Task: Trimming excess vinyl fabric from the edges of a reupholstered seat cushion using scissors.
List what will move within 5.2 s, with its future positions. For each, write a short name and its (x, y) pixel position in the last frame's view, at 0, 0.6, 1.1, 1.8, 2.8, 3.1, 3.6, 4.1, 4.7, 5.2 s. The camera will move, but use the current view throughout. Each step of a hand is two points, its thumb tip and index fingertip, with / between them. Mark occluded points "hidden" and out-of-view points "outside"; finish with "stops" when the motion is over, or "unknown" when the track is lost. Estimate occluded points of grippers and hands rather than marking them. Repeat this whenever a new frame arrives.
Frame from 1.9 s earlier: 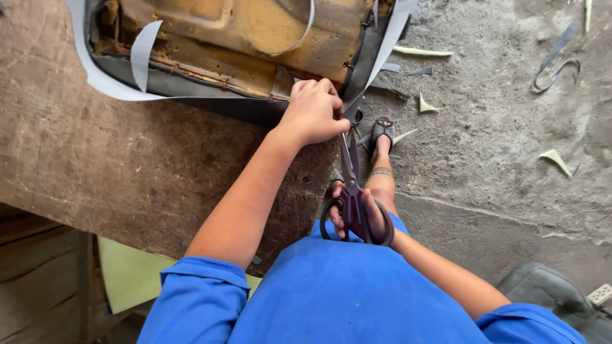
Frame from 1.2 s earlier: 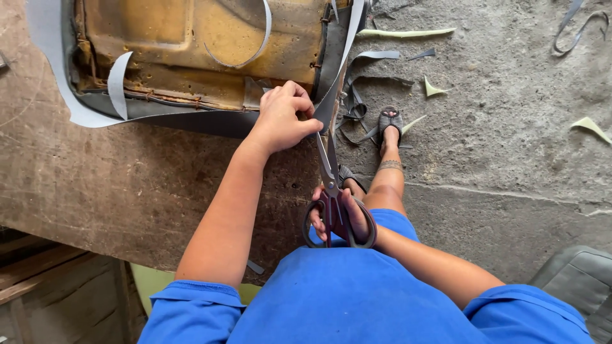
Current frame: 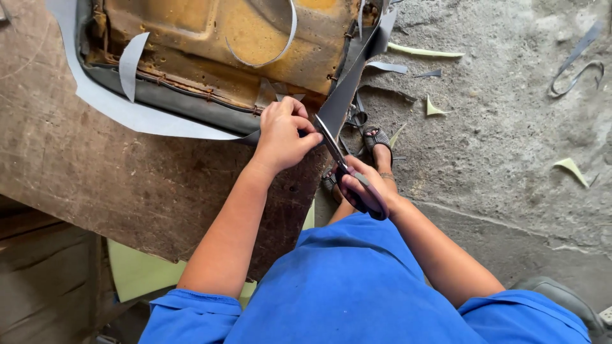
large scissors with maroon handles: (348, 174) (419, 96) (365, 18) (252, 10) hidden hidden (259, 87) (269, 105) (261, 108) (251, 12)
left hand: (319, 137)/(311, 136) (323, 202)/(314, 204) (358, 140)/(360, 144) (318, 134)/(323, 106) (312, 127)/(317, 115) (313, 124)/(320, 115) (313, 114)/(320, 109) (315, 105)/(318, 101) (320, 98)/(332, 65) (333, 119)/(330, 122)
right hand: (341, 177)/(336, 175) (407, 130)/(406, 89) (390, 46)/(364, 26) (252, 35)/(271, 15) unknown

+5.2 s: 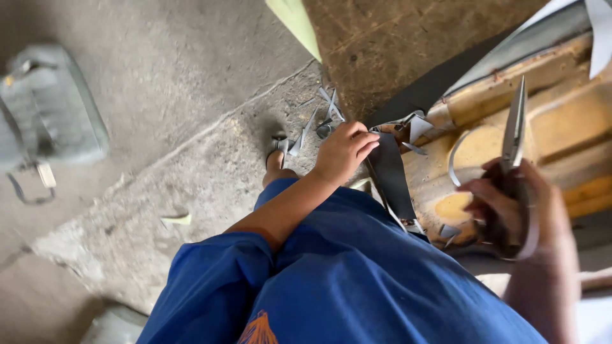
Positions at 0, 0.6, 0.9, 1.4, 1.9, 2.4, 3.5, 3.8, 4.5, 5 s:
large scissors with maroon handles: (511, 172) (404, 203) (408, 179) (405, 149) (404, 151) (406, 185) (337, 218) (337, 208) (341, 198) (339, 190)
left hand: (376, 141)/(376, 137) (364, 134)/(374, 135) (373, 133)/(381, 135) (364, 140)/(377, 134) (362, 139)/(377, 131) (372, 129)/(377, 126) (370, 143)/(354, 146) (358, 142)/(352, 141) (355, 137)/(351, 139) (354, 138)/(349, 137)
right hand: (472, 178)/(485, 170) (376, 185)/(400, 187) (386, 164)/(420, 174) (397, 146)/(415, 149) (392, 148)/(414, 149) (385, 177)/(416, 178) (347, 197)/(313, 208) (355, 185)/(311, 194) (358, 179)/(321, 188) (353, 170)/(324, 179)

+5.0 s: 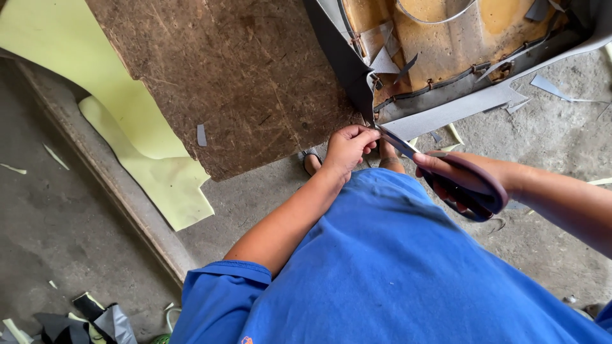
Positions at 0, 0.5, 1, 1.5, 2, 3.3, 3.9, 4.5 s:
large scissors with maroon handles: (435, 170) (440, 157) (444, 143) (449, 137) (425, 134) (416, 74) (415, 155) (398, 146)
left hand: (378, 132)/(377, 137) (377, 132)/(377, 135) (377, 132)/(376, 136) (376, 134)/(375, 137) (377, 133)/(375, 136) (370, 103)/(383, 69) (366, 102)/(356, 100) (361, 96)/(371, 78)
right hand: (415, 154)/(419, 181) (421, 151)/(437, 172) (429, 147)/(446, 158) (447, 144)/(453, 155) (415, 136)/(430, 151) (414, 84)/(428, 62) (407, 162)/(424, 141) (395, 149)/(406, 130)

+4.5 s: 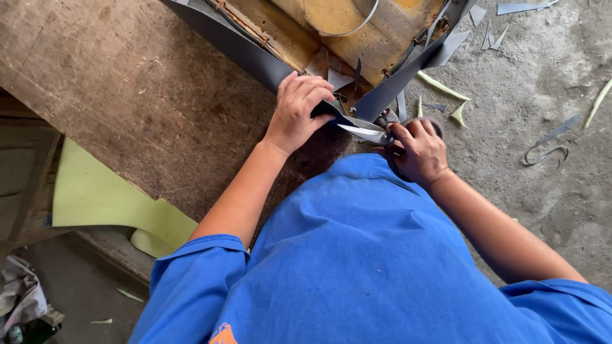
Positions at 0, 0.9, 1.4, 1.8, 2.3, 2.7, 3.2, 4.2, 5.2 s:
large scissors with maroon handles: (390, 140) (416, 121) (370, 89) (365, 84) (479, 6) outside outside (325, 100) (324, 89)
seat cushion with grey vinyl cover: (339, 33) (339, 33) (339, 33) (339, 33) outside outside outside outside (286, 3)
left hand: (334, 117)/(332, 100) (336, 102)/(329, 94) (337, 97)/(326, 86) (340, 94)/(328, 86) (453, 83)/(424, 44) (420, 51)/(406, 49) (222, 56)/(225, 77) (408, 104)/(400, 105) (309, 161)/(297, 163)
right hand: (390, 144)/(387, 123) (384, 122)/(413, 103) (372, 100)/(369, 73) (364, 95)/(367, 66) (450, 38)/outside outside outside (340, 112)/(310, 93) (327, 104)/(311, 81)

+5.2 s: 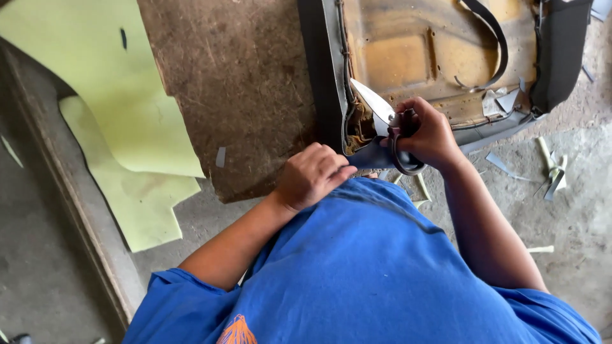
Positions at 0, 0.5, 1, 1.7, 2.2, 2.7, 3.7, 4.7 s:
large scissors with maroon handles: (394, 128) (385, 122) (384, 120) (386, 116) (447, 94) (439, 122) (441, 162) (412, 209)
left hand: (356, 172)/(346, 167) (368, 166)/(346, 172) (363, 159)/(338, 126) (416, 155)/(389, 164) (404, 128)/(395, 156) (409, 144)/(401, 156) (430, 186)/(417, 182) (396, 175)/(400, 172)
right hand: (386, 140)/(389, 115) (381, 143)/(381, 113) (379, 142)/(381, 108) (390, 139)/(381, 105) (459, 106)/(434, 97) (455, 152)/(436, 122) (447, 178)/(428, 155) (397, 216)/(412, 197)

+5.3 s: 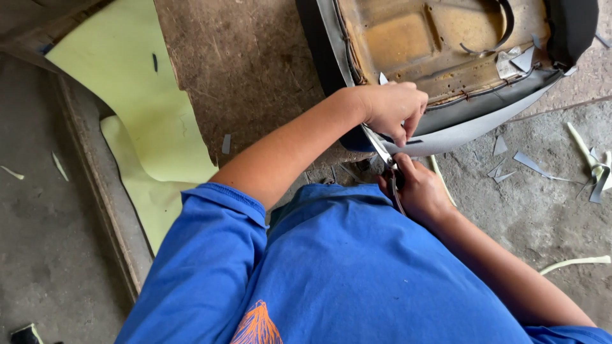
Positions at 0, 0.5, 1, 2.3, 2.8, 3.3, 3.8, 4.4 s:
large scissors with maroon handles: (392, 170) (389, 171) (540, 138) outside outside outside outside outside
seat cushion with grey vinyl cover: (440, 53) (440, 53) (440, 53) outside outside stops
left hand: (405, 144)/(405, 140) (424, 146)/(419, 143) outside outside outside outside outside outside
right hand: (379, 179)/(394, 162) (374, 172)/(389, 163) (551, 135)/(530, 127) outside outside outside outside outside

